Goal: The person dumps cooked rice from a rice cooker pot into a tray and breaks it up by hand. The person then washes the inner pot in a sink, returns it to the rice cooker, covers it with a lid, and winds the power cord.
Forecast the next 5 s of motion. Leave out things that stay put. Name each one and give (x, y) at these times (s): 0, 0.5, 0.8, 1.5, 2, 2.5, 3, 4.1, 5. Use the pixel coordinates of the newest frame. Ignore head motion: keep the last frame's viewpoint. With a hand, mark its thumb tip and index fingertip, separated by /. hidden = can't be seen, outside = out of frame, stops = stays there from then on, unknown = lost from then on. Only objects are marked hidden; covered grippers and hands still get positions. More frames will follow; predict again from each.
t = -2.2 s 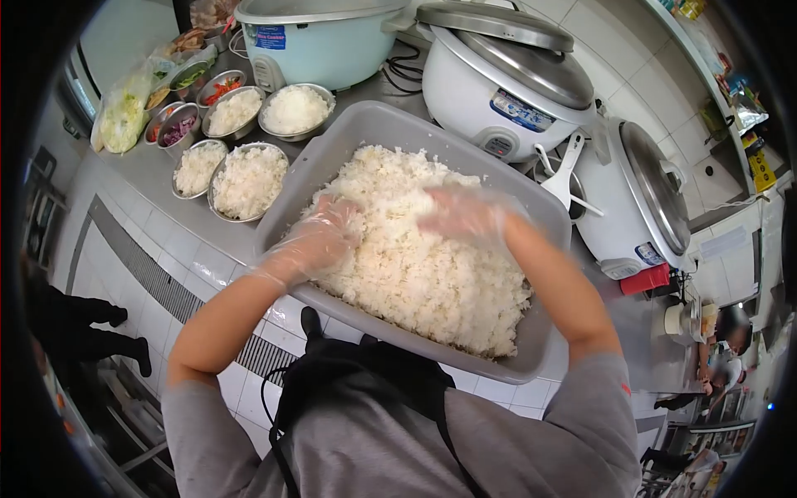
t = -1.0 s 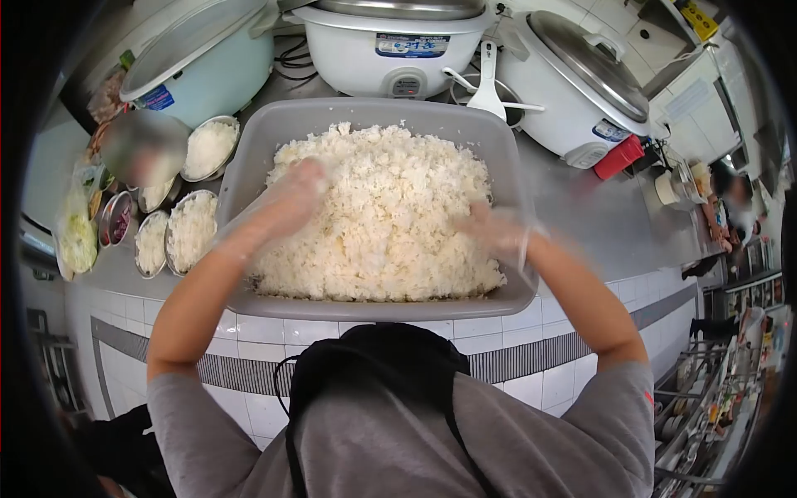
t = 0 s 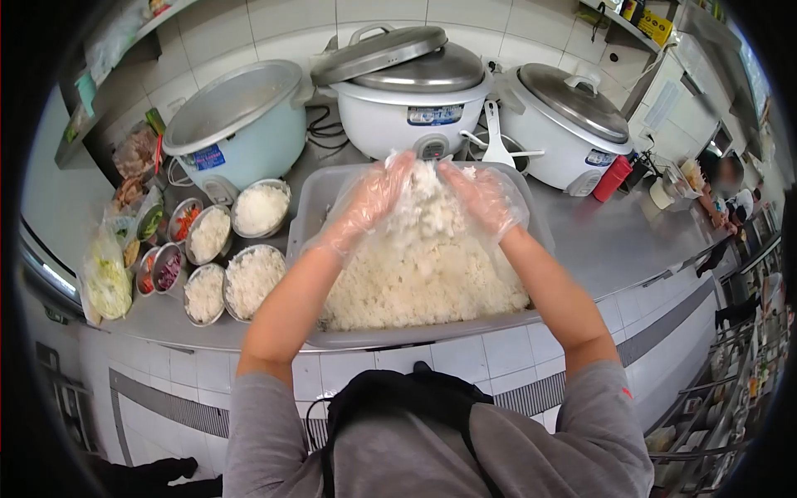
cooked white rice: (421, 255) (424, 256) (422, 259) (421, 259) (420, 262) (404, 265) (421, 262) stops
left hand: (404, 161)/(396, 166) (392, 190)/(390, 171) (389, 211)/(379, 190) (415, 223)/(403, 195) (389, 183)/(385, 172) (357, 285)/(327, 254) (356, 266)/(327, 239) (413, 277)/(409, 246) (452, 254)/(463, 226)
right hand: (448, 175)/(456, 166) (393, 270)/(393, 232) (454, 277)/(454, 241) (420, 233)/(423, 192) (453, 214)/(456, 189) (347, 213)/(331, 211) (336, 265)/(324, 258) (449, 273)/(448, 237) (450, 203)/(443, 185)

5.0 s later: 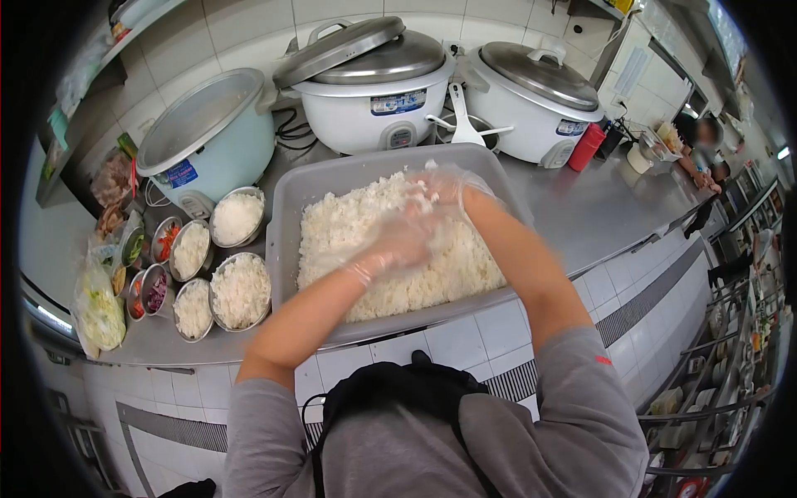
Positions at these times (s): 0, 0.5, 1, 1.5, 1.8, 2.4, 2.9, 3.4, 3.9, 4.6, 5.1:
clear plastic gloves: hidden hidden hidden hidden hidden hidden hidden (608, 256) (627, 270) (624, 284) (600, 274)
left hand: (427, 237)/(435, 208) (348, 230)/(349, 188) (404, 118)/(401, 115) (566, 144)/(551, 140) (643, 198)/(633, 196) (637, 224)/(630, 218) (626, 242)/(625, 239) (641, 256)/(630, 241) (619, 237)/(623, 239) (635, 264)/(630, 256) (613, 236)/(610, 241)
right hand: (420, 186)/(411, 170) (476, 252)/(470, 230) (445, 201)/(455, 161) (552, 229)/(562, 208) (654, 254)/(662, 245) (675, 265)/(680, 255) (625, 246)/(626, 248) (589, 231)/(585, 230) (639, 264)/(633, 255) (651, 256)/(658, 237) (622, 306)/(617, 286)

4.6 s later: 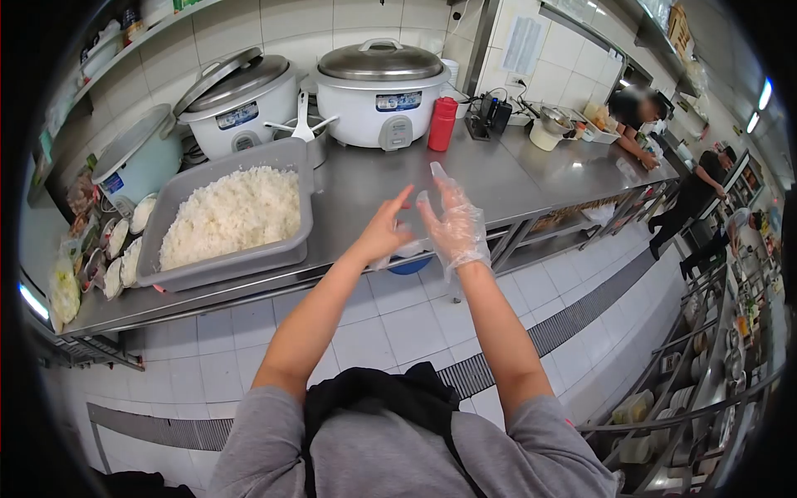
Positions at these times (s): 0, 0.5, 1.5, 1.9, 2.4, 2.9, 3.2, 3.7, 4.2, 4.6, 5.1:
gray plastic tray: (228, 215) (228, 215) (228, 215) (228, 215) (228, 215) (228, 215) (228, 215) (235, 221) (237, 233) stops
clear plastic gloves: (406, 242) (371, 232) (391, 235) (389, 248) (381, 220) (337, 227) (349, 210) hidden hidden hidden hidden
left hand: (413, 213)/(414, 207) (376, 185)/(384, 194) (401, 188)/(407, 196) (372, 190)/(370, 189) (372, 211)/(367, 197) (327, 222)/(322, 213) (320, 214)/(310, 178) (305, 212)/(299, 172) (311, 213)/(301, 180) (177, 270)/(162, 250) (110, 411)/(95, 400)
right hand: (428, 197)/(440, 173) (399, 268)/(379, 240) (417, 247)/(405, 228) (400, 293)/(381, 264) (383, 231)/(385, 221) (342, 232)/(333, 221) (361, 207)/(361, 197) (317, 229)/(318, 222) (321, 197)/(317, 197) (321, 128)/(317, 124) (220, 181)/(214, 170)

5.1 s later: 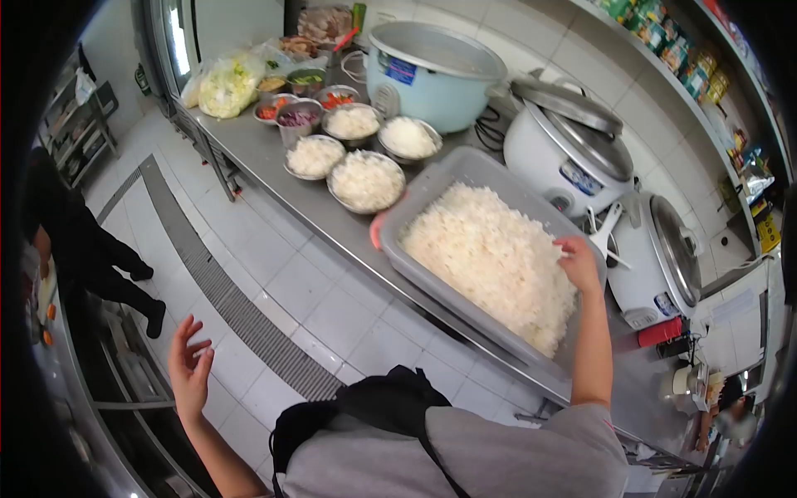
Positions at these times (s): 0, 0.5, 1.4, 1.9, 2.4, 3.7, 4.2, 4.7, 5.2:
metal rice cooker inner pot: (436, 51) (434, 51) (429, 7) (225, 41) (144, 114) (76, 127) (49, 155) hidden hidden
left hand: (209, 349)/(189, 312) (179, 221)/(174, 197) (159, 165)/(159, 155) (104, 121)/(117, 115) (94, 154)/(92, 156) (70, 127)/(66, 131) unknown
right hand: (557, 254)/(560, 236) (473, 71)/(469, 85) outside outside (135, 57)/(133, 58) (103, 117)/(105, 119) unknown

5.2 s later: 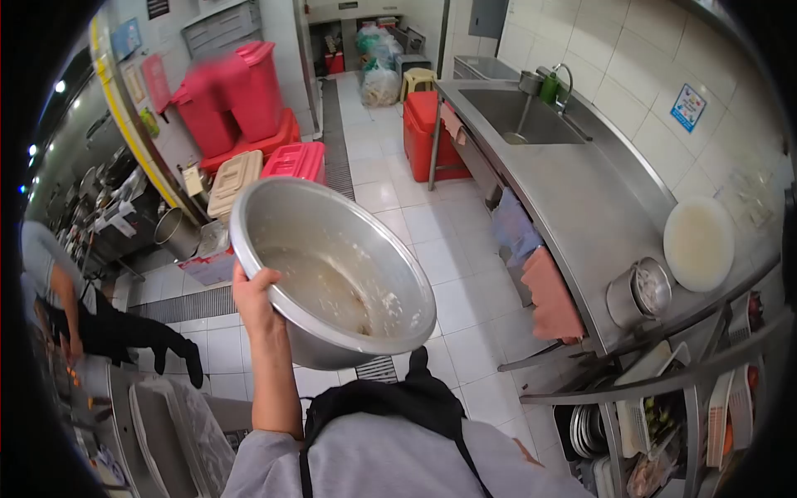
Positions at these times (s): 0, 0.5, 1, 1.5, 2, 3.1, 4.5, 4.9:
metal rice cooker inner pot: (334, 271) (382, 106) (403, 63) (376, 87) (371, 83) (388, 75) (513, 131) (515, 124)
round metal sink strainer: (514, 138) (514, 138) (514, 138) (514, 138) (517, 136) (520, 162) hidden hidden
left hand: (274, 271)/(261, 244) (338, 80)/(328, 76) (373, 32)/(369, 33) (351, 45)/(349, 49) (351, 39)/(349, 43) (374, 29)/(372, 34) (483, 118)/(481, 119) (543, 108)/(543, 111)
right hand: (493, 439)/(495, 441) (454, 126)/(440, 132) (546, 129)/(547, 133) (549, 99)/(557, 98) (527, 115)/(528, 118) (511, 155)/(512, 158) (552, 150)/(558, 155) (540, 112)/(537, 111)

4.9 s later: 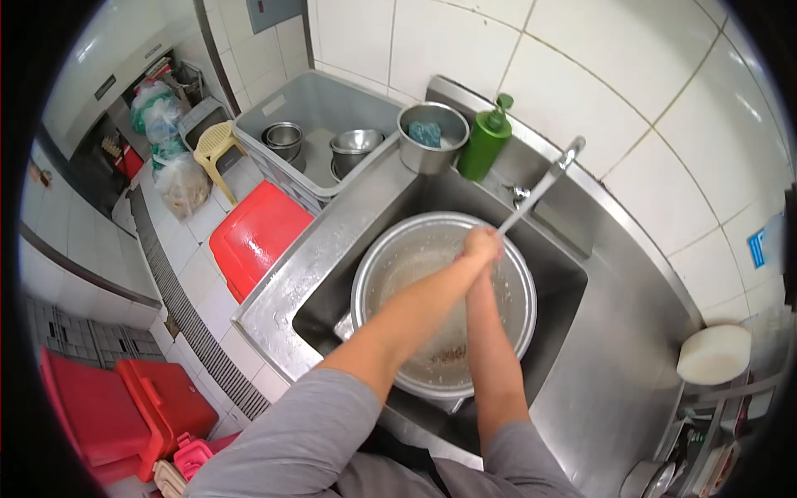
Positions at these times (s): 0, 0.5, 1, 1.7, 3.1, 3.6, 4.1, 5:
blue-green scouring sponge: (426, 132) (421, 132) (440, 139) hidden (419, 293) (422, 274) (425, 255) (412, 301)
left hand: (496, 225)/(496, 233) (371, 282)/(362, 264) (380, 263)/(374, 270) (392, 261)/(383, 265) (388, 270)/(380, 266) (385, 293)/(374, 284) (382, 265)/(383, 271) (391, 266)/(388, 266)
right hand: (487, 233)/(478, 231) (430, 126)/(430, 115) (444, 152)/(444, 136) (423, 249)/(438, 250) (418, 292)/(423, 282) (394, 303)/(400, 287) (420, 251)/(422, 253) (412, 297)/(415, 292)

